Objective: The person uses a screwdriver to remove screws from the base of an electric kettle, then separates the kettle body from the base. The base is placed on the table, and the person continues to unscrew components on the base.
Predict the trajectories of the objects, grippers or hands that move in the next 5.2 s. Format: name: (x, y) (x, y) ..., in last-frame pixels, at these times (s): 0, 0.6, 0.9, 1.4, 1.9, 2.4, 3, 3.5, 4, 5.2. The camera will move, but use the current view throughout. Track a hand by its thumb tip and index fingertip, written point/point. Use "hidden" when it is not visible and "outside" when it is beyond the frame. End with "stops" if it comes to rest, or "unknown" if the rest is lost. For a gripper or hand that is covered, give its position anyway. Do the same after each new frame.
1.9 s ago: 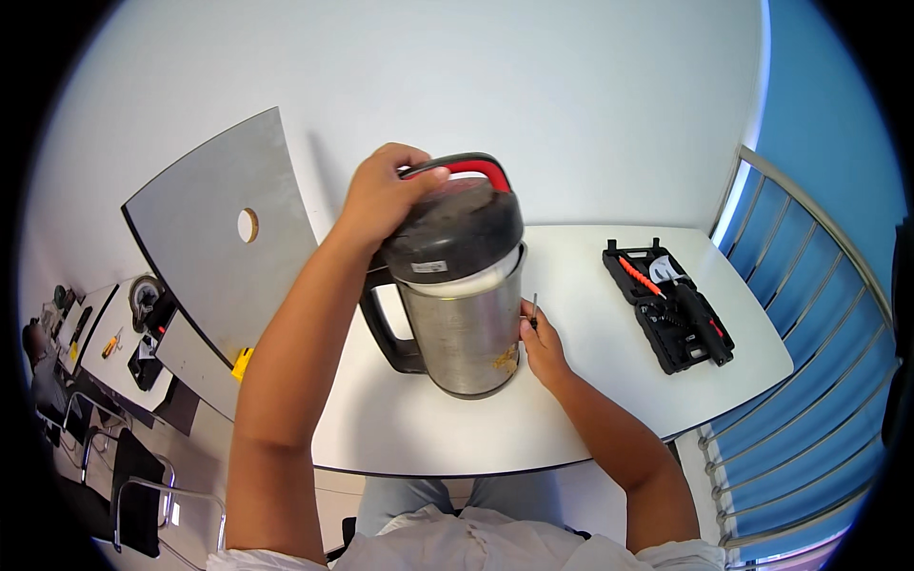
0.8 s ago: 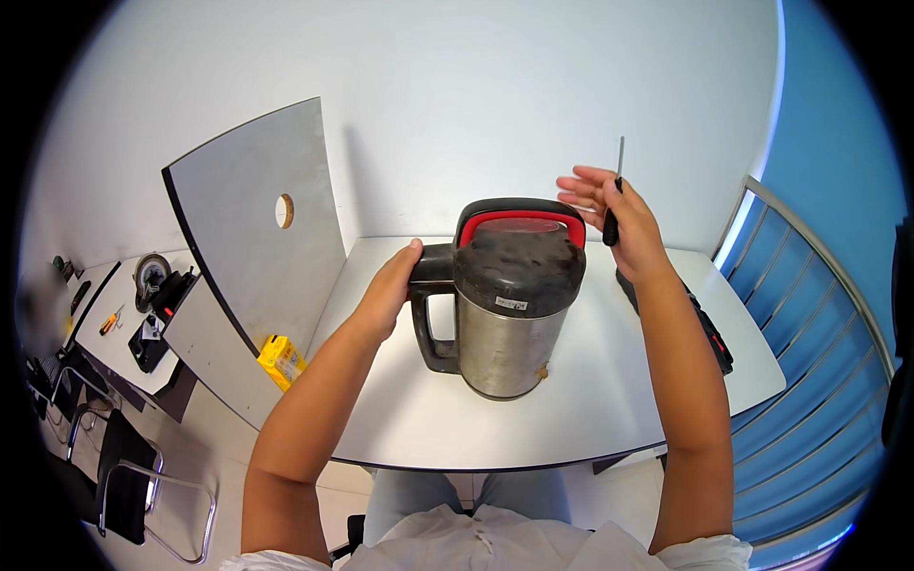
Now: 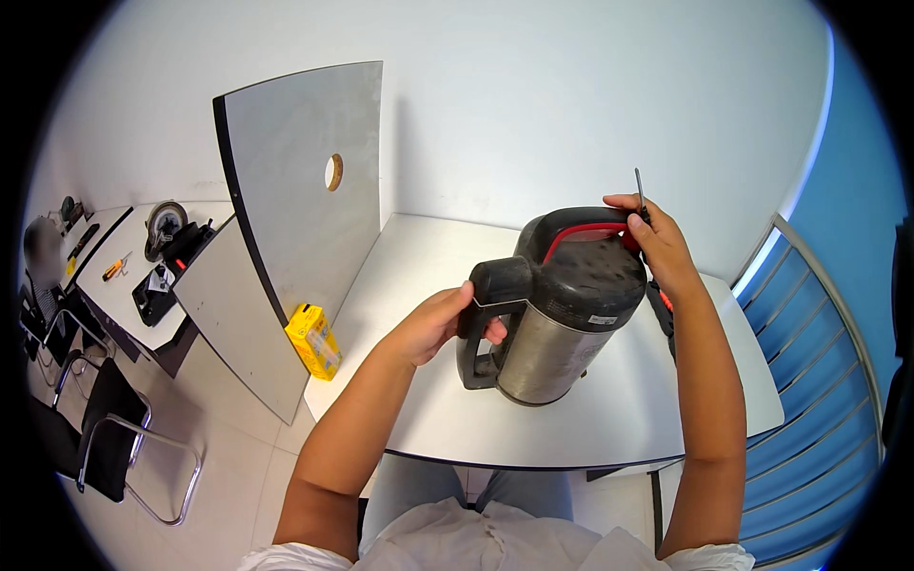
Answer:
stainless steel kettle body with black handle: (543, 354) (544, 354) (550, 352) (545, 350) (548, 351) (558, 357) (556, 341) (554, 336) (558, 336) (557, 369)
black and cream motor lid with blade: (578, 271) (577, 260) (584, 253) (569, 245) (568, 241) (587, 244) (630, 211) (693, 252) (711, 281) (734, 316)
black-handled screwdriver: (643, 206) (630, 185) (609, 191) (574, 169) (562, 147) (582, 133) (694, 116) (772, 212) hidden hidden
left hand: (462, 273)/(502, 303) (485, 317)/(489, 286) (480, 318)/(489, 279) (473, 311)/(485, 283) (474, 308)/(485, 294) (480, 318)/(492, 296) (473, 337)/(466, 310) (469, 353)/(463, 325) (470, 371)/(460, 338) (472, 426)/(466, 410)
right hand: (629, 213)/(609, 203) (609, 201)/(593, 183) (620, 209)/(573, 183) (603, 192)/(547, 167) (593, 179)/(548, 157) (620, 174)/(566, 145) (697, 143)/(646, 99) (729, 198)/(721, 182) (756, 254)/(741, 234) (780, 296)/(755, 262)

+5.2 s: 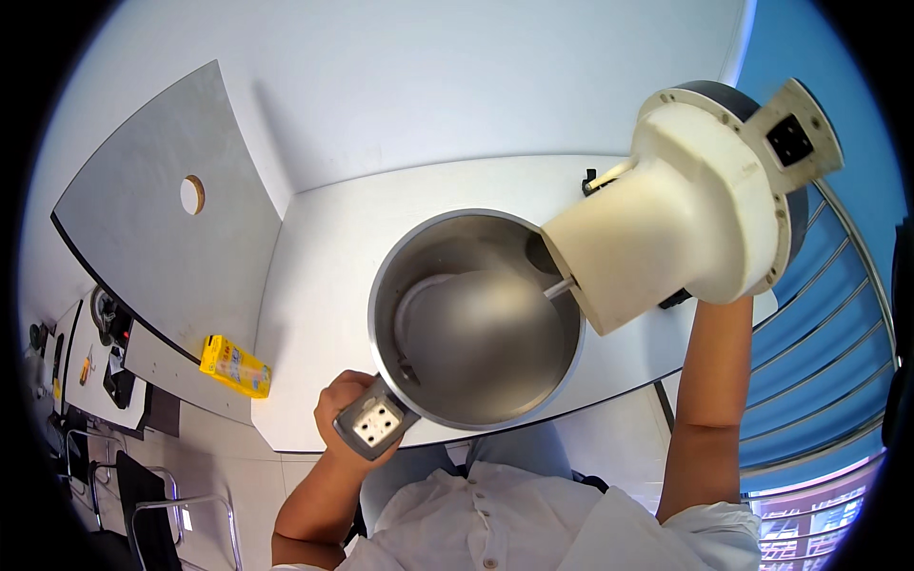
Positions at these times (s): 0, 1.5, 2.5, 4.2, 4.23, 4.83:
stainless steel kettle body with black handle: (474, 323) (442, 293) (433, 305) (441, 290) (440, 290) (434, 281)
black and cream motor lid with blade: (693, 207) (687, 188) (435, 164) (498, 125) (485, 128) (571, 122)
black-handled screwdriver: hidden (820, 155) (468, 44) (590, 47) (579, 43) (672, 106)
left hand: (394, 414)/(378, 401) (392, 391)/(361, 370) (362, 306)/(346, 274) (368, 300)/(349, 269) (367, 301)/(348, 267) (370, 302)/(350, 277)
right hand: (750, 173)/(705, 133) (770, 134)/(696, 85) (467, 76)/(447, 53) (547, 73)/(532, 48) (536, 70)/(520, 47) (630, 100)/(621, 70)

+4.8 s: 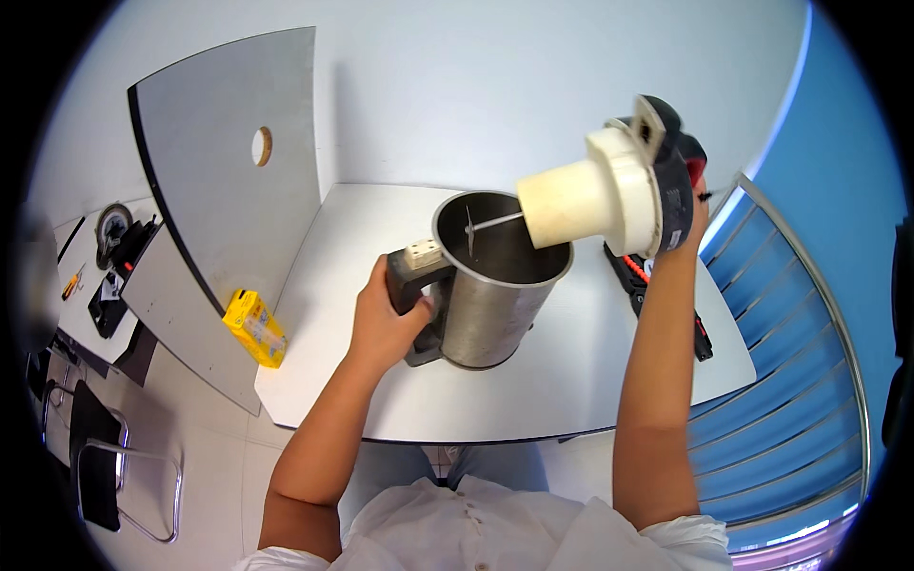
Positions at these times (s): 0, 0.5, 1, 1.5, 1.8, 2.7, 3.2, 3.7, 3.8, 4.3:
stainless steel kettle body with black handle: (493, 293) (484, 289) (451, 250) (404, 206) (387, 193) stops
black and cream motor lid with blade: (626, 188) (647, 231) (656, 224) (606, 253) (599, 255) (495, 287) (497, 268) (474, 277) stops
black-handled screwdriver: (708, 194) (726, 264) hidden hidden hidden (557, 323) (582, 327) (593, 289) (598, 273) (592, 220)
left hand: (429, 298)/(412, 270) (417, 299)/(404, 268) (396, 263)/(377, 247) (360, 210)/(342, 205) (349, 194)/(328, 190) (469, 290)/(431, 247) (516, 312)/(469, 220) (489, 278)/(441, 225) (489, 271)/(444, 220) (473, 295)/(451, 223)
right hand: (677, 182)/(676, 156) (701, 233)/(689, 204) (702, 245)/(689, 213) (633, 277)/(633, 243) (635, 284)/(626, 250) (537, 303)/(524, 281) (582, 302)/(571, 301) (597, 309)/(598, 293) (603, 292)/(605, 277) (598, 227)/(604, 208)

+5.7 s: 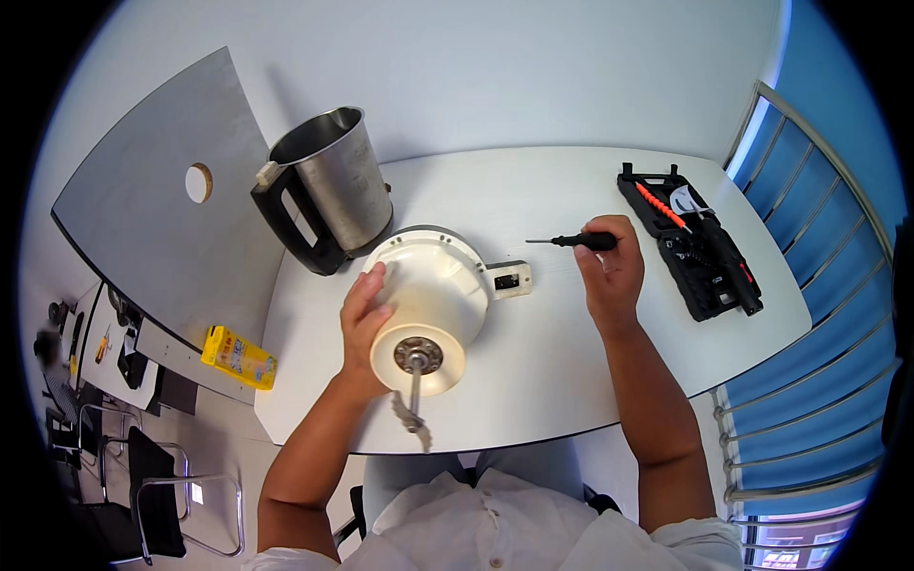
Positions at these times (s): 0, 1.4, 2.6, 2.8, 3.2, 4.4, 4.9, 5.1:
black and cream motor lid with blade: (426, 300) (424, 279) (416, 274) (408, 280) (395, 257) (401, 257) (415, 282) (408, 281)
black-handled screwdriver: (577, 241) (553, 241) (573, 220) (579, 210) (553, 190) (562, 208) (556, 225) (543, 228)
left hand: (409, 326)/(386, 283) (436, 331)/(465, 323) (423, 301)/(378, 208) (386, 279)/(358, 194) (357, 211)/(361, 177) (367, 209)/(368, 173) (397, 294)/(373, 188) (390, 290)/(367, 189)
right hand: (580, 249)/(590, 230) (560, 248)/(564, 233) (589, 222)/(595, 200) (587, 202)/(589, 163) (567, 180)/(570, 150) (579, 192)/(578, 178) (561, 217)/(565, 180) (546, 225)/(550, 188)

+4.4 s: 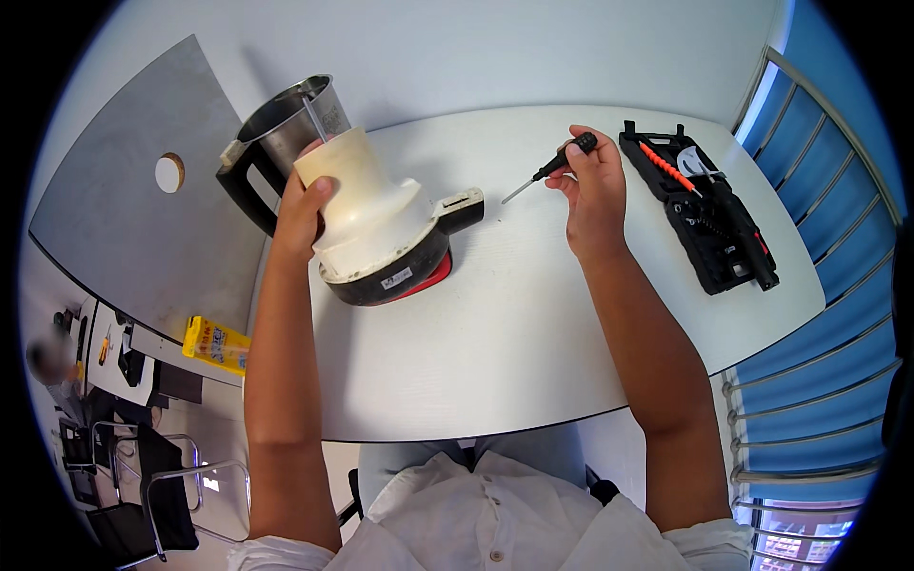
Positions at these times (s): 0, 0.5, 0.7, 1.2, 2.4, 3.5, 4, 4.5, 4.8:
black and cream motor lid with blade: (374, 228) (380, 256) (373, 256) (376, 254) stops
black-handled screwdriver: (553, 166) (540, 182) (526, 186) (526, 190) (514, 201) (502, 200) (513, 184) (501, 195) (519, 188)
left hand: (330, 178)/(337, 141) (354, 272)/(335, 155) (346, 267)/(328, 157) (351, 266)/(334, 155) (378, 242)/(361, 144) (371, 249)/(357, 146) (360, 246)/(337, 150) (394, 234)/(328, 149) (390, 227)/(335, 152)
right hand: (571, 146)/(571, 131) (546, 172)/(549, 129) (529, 182)/(533, 140) (526, 187)/(525, 146) (519, 135)/(525, 175) (490, 156)/(499, 183) (522, 116)/(495, 128) (507, 137)/(501, 151) (541, 128)/(520, 149)

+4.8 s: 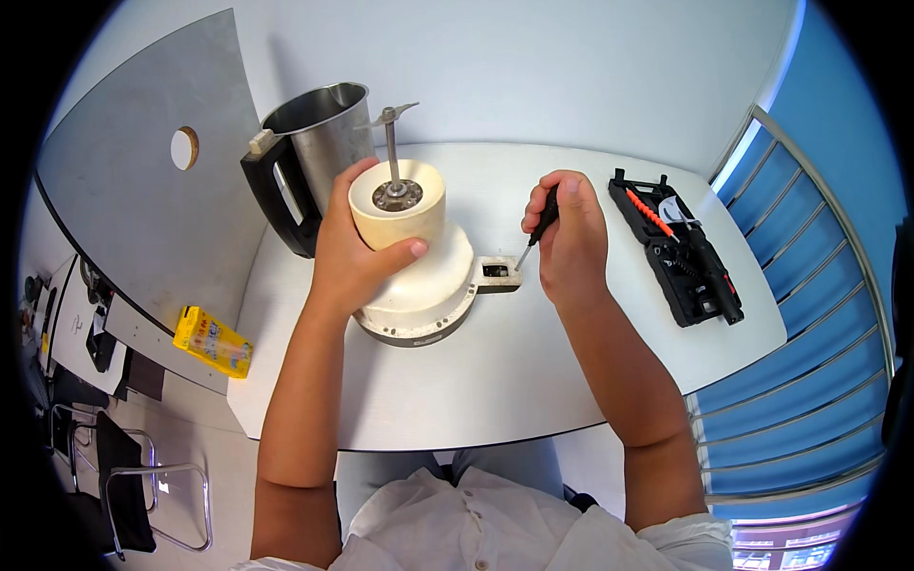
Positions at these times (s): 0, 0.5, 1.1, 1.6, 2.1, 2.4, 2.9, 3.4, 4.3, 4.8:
left hand: (428, 244)/(374, 164) (433, 253)/(380, 165) (406, 244)/(354, 168) (409, 238)/(363, 162) (408, 246)/(356, 164) (408, 244)/(357, 165) (411, 245)/(369, 161) (405, 248)/(361, 165) (408, 248)/(358, 165) (398, 238)/(355, 161)
right hand: (568, 176)/(546, 190) (545, 188)/(538, 219) (537, 169)/(519, 186) (556, 201)/(536, 198) (549, 177)/(531, 187) (550, 164)/(521, 172) (562, 183)/(545, 214) (545, 166)/(521, 182) (552, 165)/(525, 182) (571, 174)/(551, 191)

